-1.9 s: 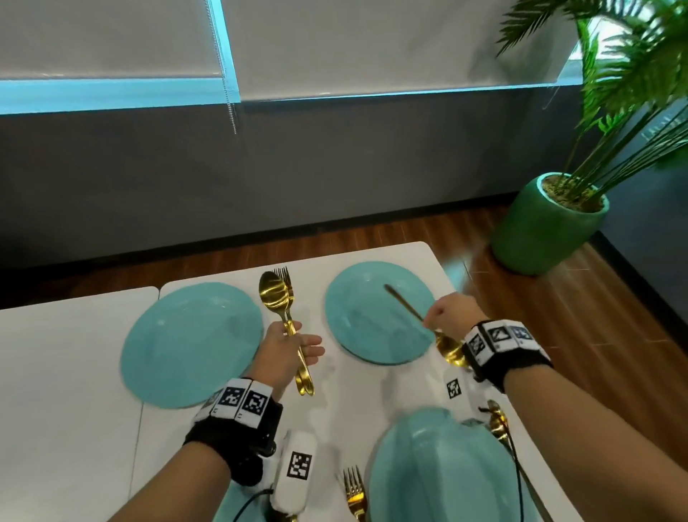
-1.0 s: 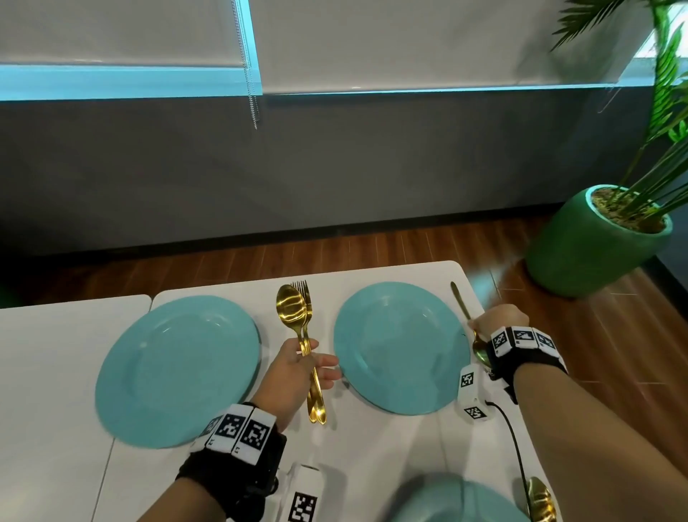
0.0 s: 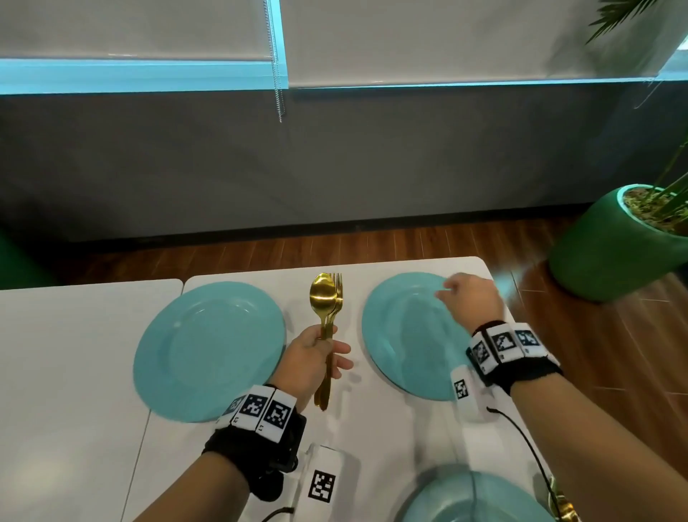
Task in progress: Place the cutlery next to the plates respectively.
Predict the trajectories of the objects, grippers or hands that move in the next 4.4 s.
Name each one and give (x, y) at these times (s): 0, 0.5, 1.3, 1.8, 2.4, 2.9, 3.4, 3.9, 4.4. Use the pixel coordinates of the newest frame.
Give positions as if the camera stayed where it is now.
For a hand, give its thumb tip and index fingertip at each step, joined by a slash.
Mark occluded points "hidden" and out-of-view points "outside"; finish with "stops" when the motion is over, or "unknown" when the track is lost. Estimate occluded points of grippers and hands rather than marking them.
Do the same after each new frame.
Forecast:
gold spoon: (492, 316) (497, 330) stops
gold fork: (330, 336) (314, 366) (340, 314) (344, 305) (340, 319) stops
gold spoon: (326, 332) (299, 341) (230, 344) (233, 339) (252, 325) (307, 312) (296, 338) (291, 337) (263, 341)
gold fork: (331, 326) (286, 343) (196, 351) (197, 346) (167, 356) (142, 363) (103, 357) (96, 362) (46, 374)
left hand: (329, 335)/(339, 331) (309, 348)/(311, 337) (239, 345)/(248, 339) (242, 342)/(246, 332) (238, 362)/(240, 372) (186, 365)/(194, 354) (163, 347)/(173, 338) (164, 349)/(172, 340) (147, 376)/(145, 353)
right hand: (437, 292)/(445, 287) (321, 348)/(319, 355) (349, 325)/(352, 328) (352, 318)/(353, 316) (236, 352)/(236, 353) (301, 302)/(311, 305) (292, 330)/(312, 339) (288, 325)/(309, 335) (143, 360)/(143, 359)

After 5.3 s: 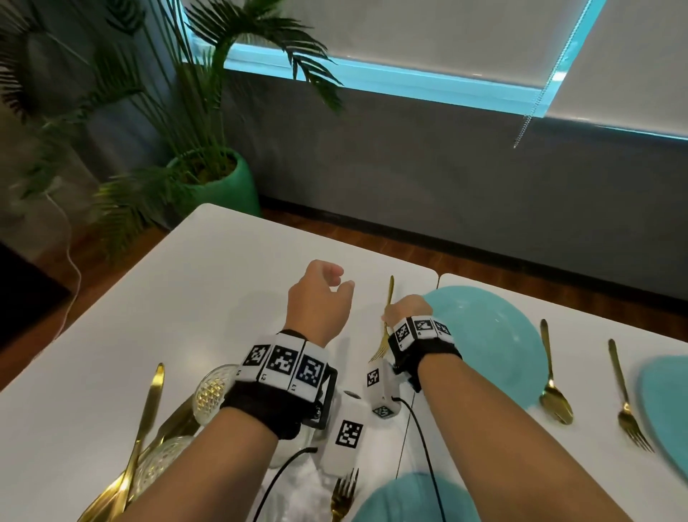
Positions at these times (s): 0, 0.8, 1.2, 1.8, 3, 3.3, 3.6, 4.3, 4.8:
gold fork: (387, 317) (400, 307) (402, 314) stops
gold knife: (141, 436) (141, 436) (141, 436) (141, 436) (132, 396) (147, 333) (291, 326) (621, 364) (592, 389)
gold knife: (151, 452) (151, 452) (151, 452) (151, 452) (93, 405) (75, 343) (223, 340) (503, 320) (527, 301)
gold knife: hidden hidden (129, 458) hidden (79, 410) (26, 351) (193, 351) (504, 325) (526, 301)
gold knife: hidden hidden (134, 455) hidden (72, 414) (23, 350) (200, 346) (510, 320) (531, 298)
left hand: (347, 275)/(339, 265) (343, 281)/(339, 276) (331, 277)/(329, 271) (102, 354)/(105, 351) (103, 435)/(104, 442) (105, 349)/(114, 361) (245, 339)/(260, 369) (501, 330)/(500, 329) (522, 303)/(523, 304)
right hand: (389, 313)/(393, 322) (403, 304)/(405, 309) (396, 293)/(399, 298) (215, 281)/(221, 293) (207, 341)/(214, 347) (158, 345)/(161, 327) (256, 362)/(249, 355) (679, 391)/(664, 391) (611, 392)/(620, 408)

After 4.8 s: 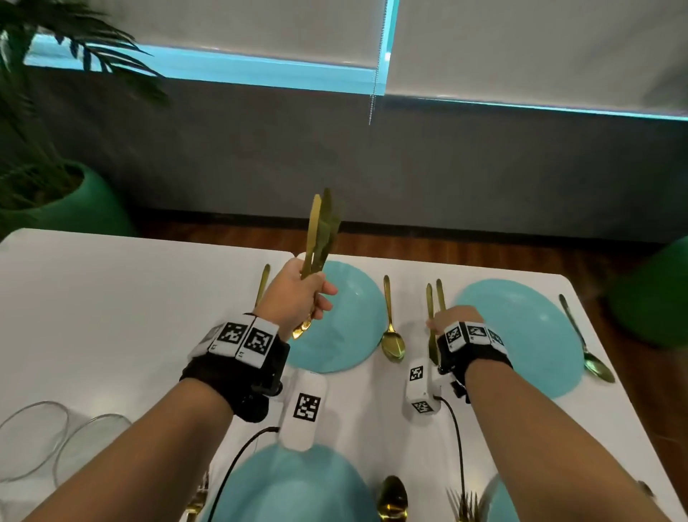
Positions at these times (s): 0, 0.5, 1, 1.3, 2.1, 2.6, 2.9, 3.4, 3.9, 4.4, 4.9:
gold knife: (432, 323) (432, 313) (433, 305) (435, 329) stops
gold knife: (318, 264) (320, 266) (326, 276) (328, 285) outside outside outside outside outside outside outside
gold knife: (308, 264) (310, 268) (312, 276) (316, 281) (334, 393) (311, 382) (309, 384) (308, 377) (307, 391) (262, 369) (239, 474)
gold knife: (314, 260) (316, 263) (321, 272) (322, 279) (317, 439) (285, 441) (284, 448) (280, 439) (232, 458) (119, 445) outside
left hand: (319, 266)/(324, 267) (320, 272)/(323, 273) (325, 279)/(327, 281) (325, 287)/(329, 293) (321, 457)/(322, 463) (288, 448)/(297, 445) (288, 452)/(293, 462) (277, 447)/(286, 445) (238, 483)/(251, 471) (136, 476)/(148, 474) (15, 442)/(35, 424)
right hand: (430, 322)/(438, 333) (436, 312)/(436, 317) (440, 311)/(440, 317) (416, 287)/(430, 297) (401, 514)/(407, 507) outside outside outside (331, 499)/(339, 489) (173, 449)/(179, 461) outside

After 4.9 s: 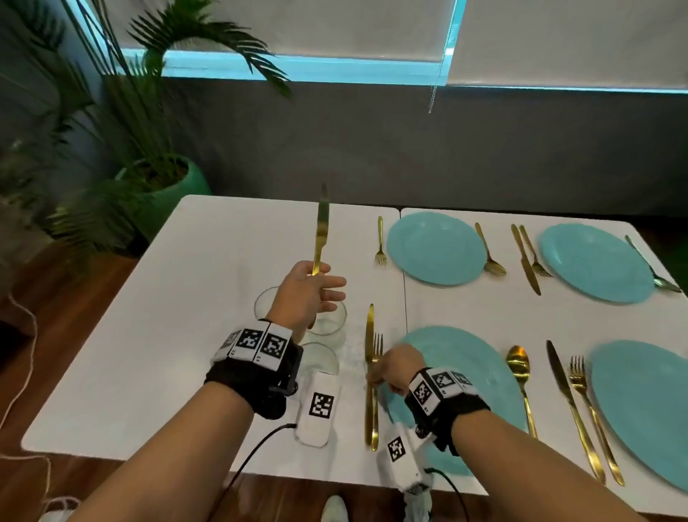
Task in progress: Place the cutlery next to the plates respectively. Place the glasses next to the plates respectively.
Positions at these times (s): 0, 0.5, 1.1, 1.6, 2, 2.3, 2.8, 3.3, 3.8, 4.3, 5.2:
gold knife: (319, 245) (315, 252) (320, 255) (348, 253) (366, 243) (375, 231) (366, 238) (369, 236) (370, 249) stops
left hand: (325, 274)/(329, 267) (318, 280)/(324, 273) (322, 281)/(329, 275) (340, 271)/(339, 256) (358, 237)/(347, 225) (321, 199)/(317, 196) (298, 195)/(298, 192) (298, 197)/(298, 193) (289, 204)/(290, 200) (240, 297)/(237, 289) (346, 385)/(292, 381)
right hand: (368, 375)/(379, 386) (364, 376)/(379, 375) (366, 376)/(372, 381) (354, 247)/(347, 238) (369, 235)/(367, 237) (369, 221)/(387, 228) (364, 234)/(368, 234) (370, 223)/(379, 217) (352, 199)/(361, 211) (354, 326)/(358, 287) (333, 347)/(322, 301)

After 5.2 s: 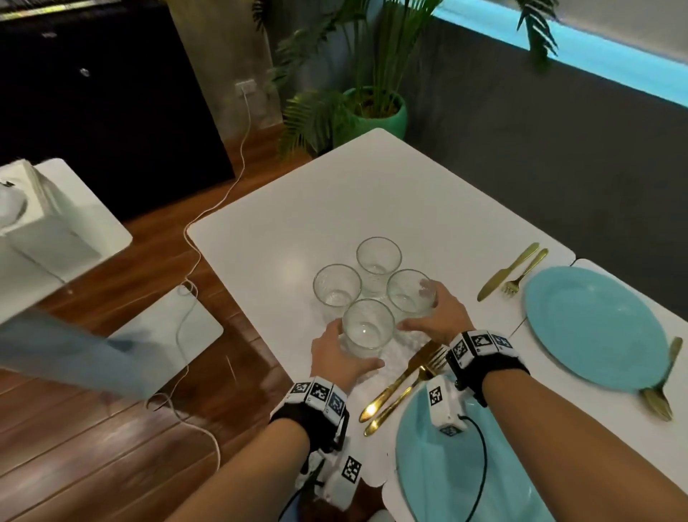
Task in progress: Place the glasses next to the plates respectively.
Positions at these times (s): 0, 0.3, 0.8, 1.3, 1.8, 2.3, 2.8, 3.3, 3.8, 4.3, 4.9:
clear drinking glass: (368, 328) (374, 329) (463, 302) outside outside outside outside outside stops
clear drinking glass: (410, 295) (408, 296) (537, 300) outside outside outside outside outside stops
clear drinking glass: (378, 262) (378, 262) (378, 262) (378, 262) (378, 262) (378, 262) (378, 262) (378, 262) (378, 262) (380, 263) (400, 258)
clear drinking glass: (338, 291) (338, 291) (338, 291) (338, 291) (338, 291) (338, 291) (338, 291) (338, 291) (338, 291) (338, 294) (353, 281)
left hand: (384, 363)/(347, 323) (394, 354)/(358, 315) (479, 339)/(454, 291) outside/(676, 389) outside outside outside outside (388, 217)/(382, 191) (326, 320)/(324, 264) (350, 306)/(356, 266)
right hand: (399, 326)/(420, 283) (391, 321)/(416, 288) (511, 317)/(548, 303) outside outside outside outside outside (421, 312)/(463, 280) (364, 293)/(398, 262) (382, 278)/(415, 255)

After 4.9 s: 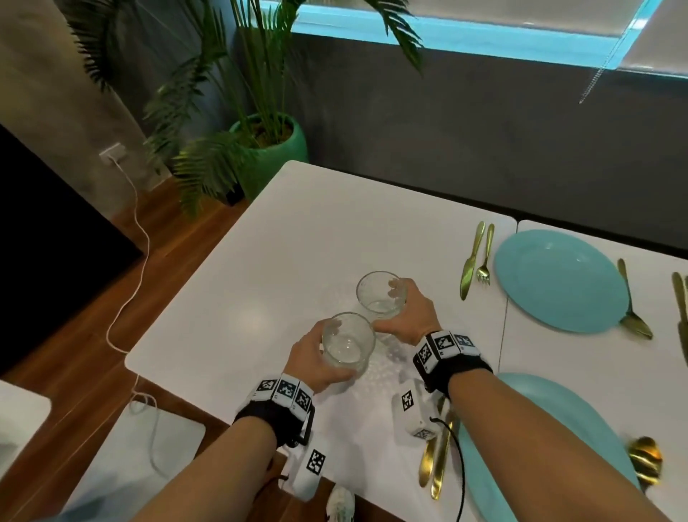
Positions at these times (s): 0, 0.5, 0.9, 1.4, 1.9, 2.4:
clear drinking glass: (382, 296) (610, 340) outside (670, 384) stops
clear drinking glass: (347, 341) (484, 317) (554, 326) (537, 320) (511, 321) (504, 322)
left hand: (357, 371)/(341, 323) (493, 354)/(471, 302) (561, 362)/(534, 308) (543, 353)/(517, 303) (515, 355)/(491, 306) (510, 359)/(475, 306)
right hand: (373, 324)/(391, 284) (582, 360)/(622, 329) (652, 401)/outside (634, 397)/(685, 383) (637, 413)/outside (650, 420)/outside

